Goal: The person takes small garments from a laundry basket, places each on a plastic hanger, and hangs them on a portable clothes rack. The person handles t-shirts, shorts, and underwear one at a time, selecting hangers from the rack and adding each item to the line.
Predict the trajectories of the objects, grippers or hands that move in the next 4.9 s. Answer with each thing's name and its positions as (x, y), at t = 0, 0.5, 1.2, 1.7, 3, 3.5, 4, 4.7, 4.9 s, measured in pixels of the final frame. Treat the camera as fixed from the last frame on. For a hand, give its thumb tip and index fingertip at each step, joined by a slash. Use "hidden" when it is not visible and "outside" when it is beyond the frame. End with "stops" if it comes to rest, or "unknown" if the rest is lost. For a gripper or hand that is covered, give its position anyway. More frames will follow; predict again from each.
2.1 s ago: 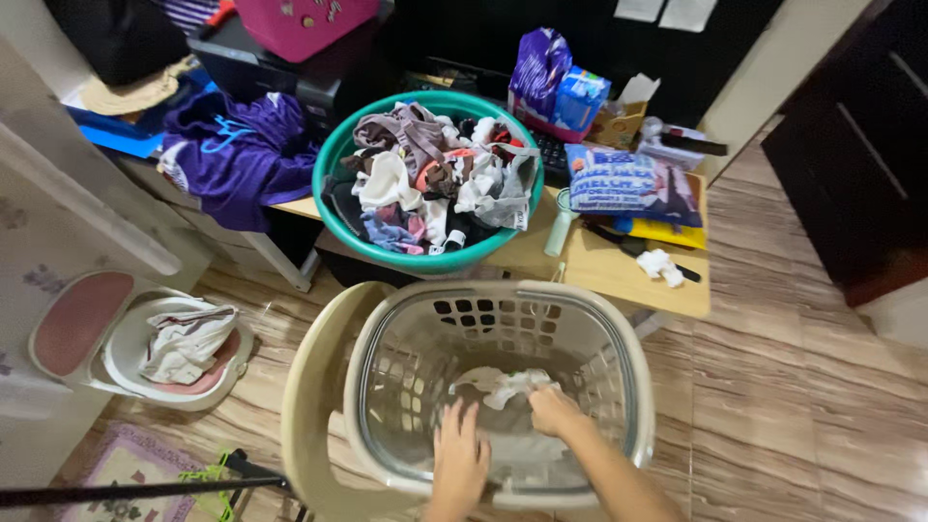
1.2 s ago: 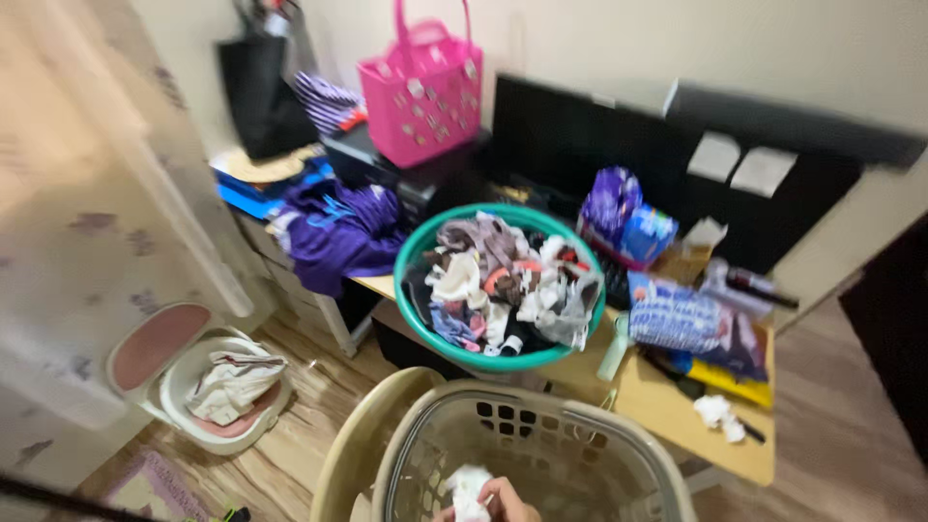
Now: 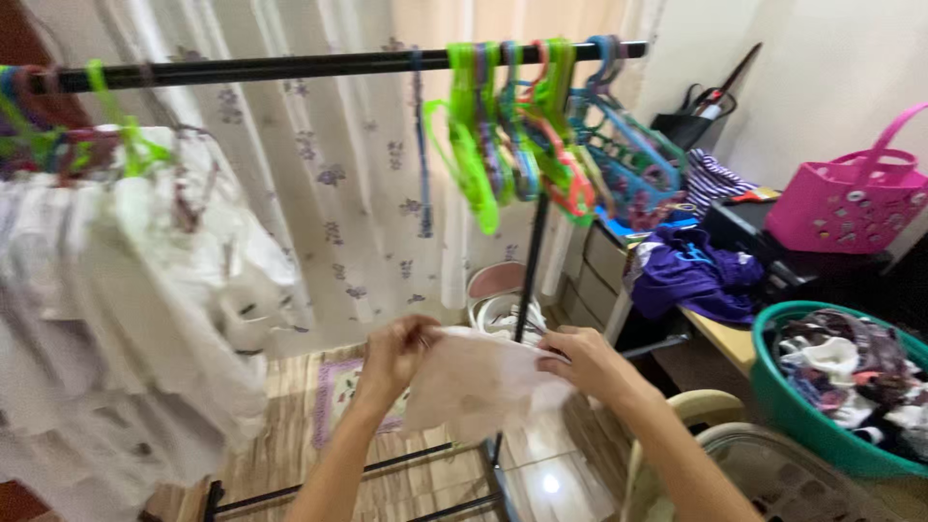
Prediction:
small white garment with colorful print: (478, 384) (404, 382) (503, 394) (431, 390) (530, 380) (538, 371) (534, 413) (519, 483) (538, 491)
lime green plastic hanger: hidden hidden hidden hidden (509, 368) (529, 395) (507, 427) (502, 458) (498, 472)
left hand: (425, 333)/(431, 320) (352, 375)/(364, 378) (488, 343)/(493, 325) (450, 334)/(453, 324) (494, 358)/(517, 361) (528, 366)/(546, 369) (523, 386)/(528, 387) (498, 395)/(486, 395) (493, 402)/(481, 403)
right hand: (544, 362)/(544, 352) (487, 406)/(476, 388) (511, 337)/(501, 330) (521, 129)/(526, 136) (521, 429)/(531, 410) (526, 402)/(565, 361) (552, 420)/(547, 399) (547, 445)/(531, 412) (564, 460)/(529, 437)

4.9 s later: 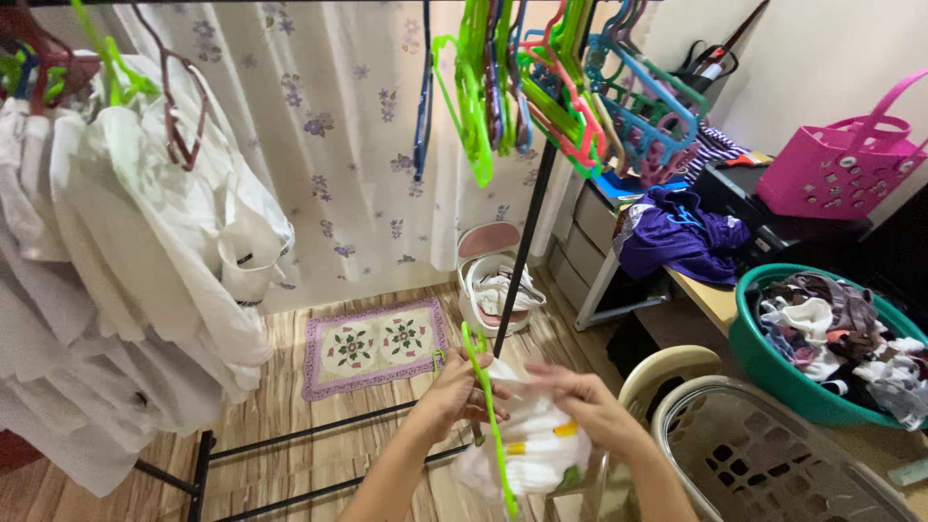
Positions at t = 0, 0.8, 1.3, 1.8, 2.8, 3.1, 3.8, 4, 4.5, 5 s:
small white garment with colorful print: (529, 435) (556, 393) (552, 364) (545, 342) (321, 151) (259, 148) hidden hidden hidden hidden
lime green plastic hanger: (492, 418) (519, 402) (552, 310) (569, 275) (270, 33) (230, 66) hidden hidden hidden hidden
gray sports bra with lettered band: (899, 389) (899, 389) (899, 389) (899, 389) (899, 389) (899, 389) (899, 389) (899, 389) (916, 378) outside
left hand: (488, 353)/(475, 354) (499, 334)/(499, 339) (520, 318)/(507, 306) (470, 293)/(484, 298) (289, 170)/(275, 157) (334, 215)/(312, 187) (714, 382)/(726, 346) (797, 407)/(812, 385) (827, 396)/(834, 378) (901, 364)/(895, 345)
right hand: (555, 407)/(523, 385) (583, 363)/(584, 313) (576, 364)/(568, 346) (611, 334)/(597, 300) (353, 128)/(359, 78) (301, 170)/(314, 190) (788, 373)/(802, 351) (851, 426)/(854, 404) outside outside

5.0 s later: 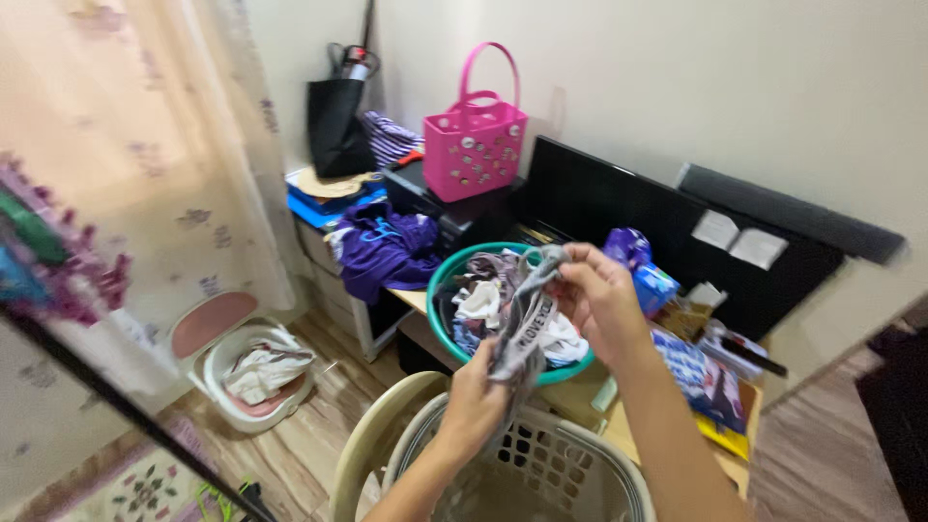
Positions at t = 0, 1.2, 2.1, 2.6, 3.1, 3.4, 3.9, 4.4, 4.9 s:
gray sports bra with lettered band: (525, 326) outside outside outside outside outside outside outside outside
left hand: (516, 366)/(512, 344) outside outside outside outside outside outside outside outside
right hand: (565, 268)/(559, 255) outside outside outside outside (148, 520)/(150, 512) outside outside outside

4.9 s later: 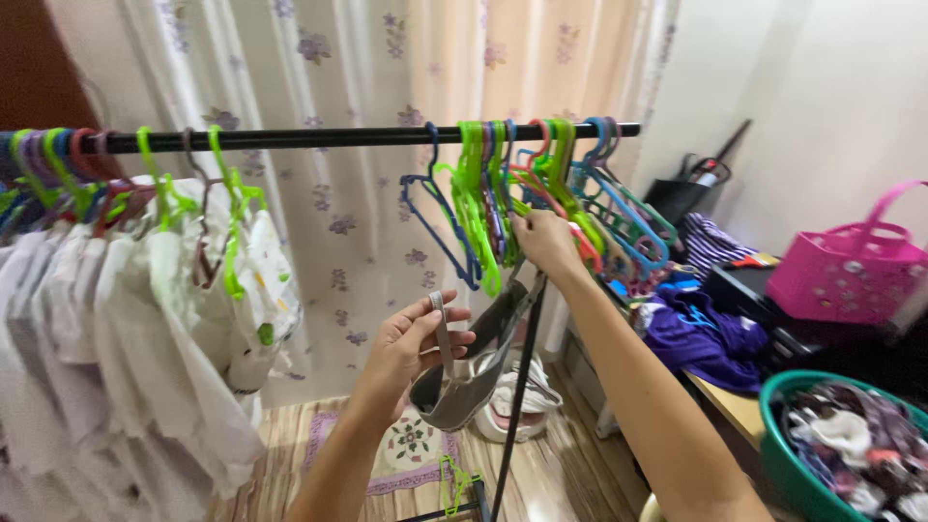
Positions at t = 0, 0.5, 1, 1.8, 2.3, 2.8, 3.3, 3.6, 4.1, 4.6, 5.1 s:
gray sports bra with lettered band: (471, 370) (506, 371) (498, 486) outside outside outside outside (474, 456) (458, 451) (388, 459) (343, 295)
light blue plastic hanger: (512, 191) (533, 170) (608, 353) (599, 490) (603, 484) (599, 479) (509, 423) (475, 385) (471, 366) (383, 350) (295, 182)
left hand: (433, 311)/(453, 295) (425, 315)/(442, 298) (445, 366)/(466, 352) (527, 430)/(534, 431) (547, 472)/(533, 455) (544, 463)/(534, 449) (448, 417)/(438, 405) (415, 383)/(415, 370) (414, 364)/(415, 352) (359, 329)/(362, 320) (290, 281)/(274, 258)
right hand: (513, 216)/(526, 232) (554, 203)/(558, 206) (645, 412)/(648, 409) outside (755, 512)/(734, 498) (681, 485)/(666, 453) (575, 490)/(546, 519) (569, 454)/(560, 446) (579, 441)/(584, 393) (414, 379)/(419, 365) (337, 225)/(336, 188)

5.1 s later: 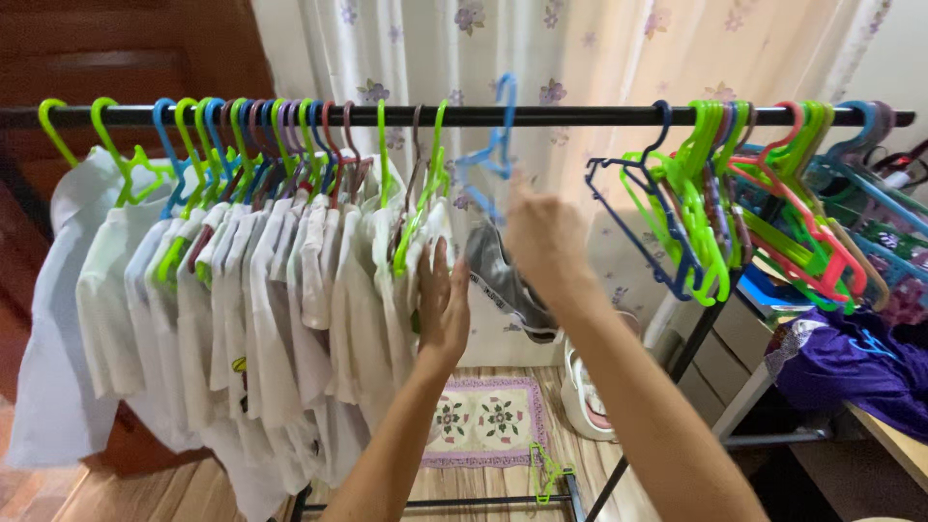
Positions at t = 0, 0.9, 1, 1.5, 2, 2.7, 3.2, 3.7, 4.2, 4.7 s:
gray sports bra with lettered band: (508, 283) hidden hidden hidden hidden hidden (472, 308) stops
light blue plastic hanger: (490, 162) hidden hidden hidden hidden hidden hidden (482, 205) stops
mauve bra: outside outside outside outside outside outside outside (703, 518) outside outside
left hand: (463, 264)/(441, 238) outside outside outside outside outside outside (626, 505)/(639, 489) outside/(564, 512) outside/(668, 515)
right hand: (522, 211)/(522, 171) outside outside outside outside outside outside outside (788, 403)/(775, 410) (886, 488)/(815, 437)

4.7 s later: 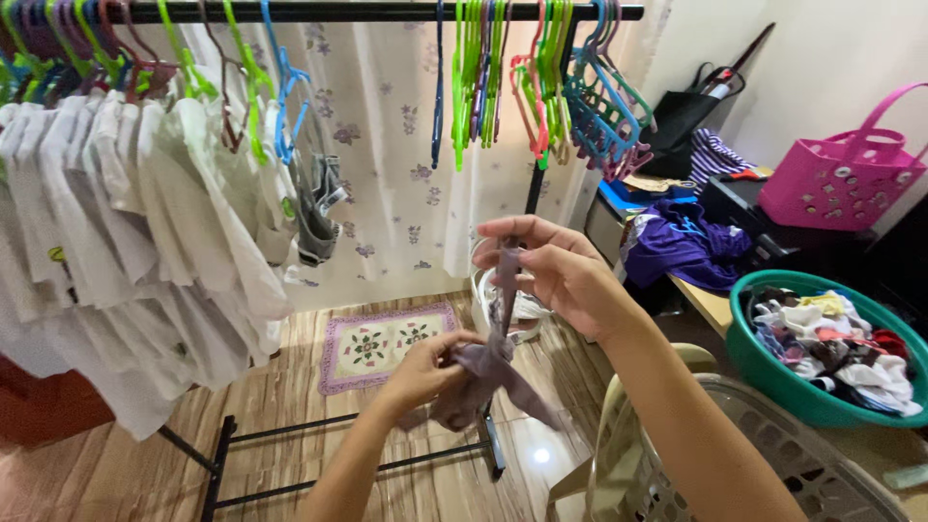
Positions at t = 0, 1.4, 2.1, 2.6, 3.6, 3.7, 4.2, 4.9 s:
mauve bra: (486, 370) (560, 400) (505, 384) (478, 389) (494, 393) (505, 395) (495, 376) (457, 327)
left hand: (469, 372)/(477, 345) (477, 417)/(461, 380) (392, 278)/(381, 262) (382, 277)/(389, 258) (415, 296)/(419, 309) (429, 314)/(433, 321) (391, 265)/(395, 267) (404, 250)/(399, 239)
right hand: (529, 254)/(495, 232) (583, 298)/(576, 315) (669, 305)/(650, 282) (628, 259)/(618, 244) (621, 341)/(604, 338) (608, 341)/(594, 340) (616, 305)/(607, 299) (475, 379)/(467, 370)

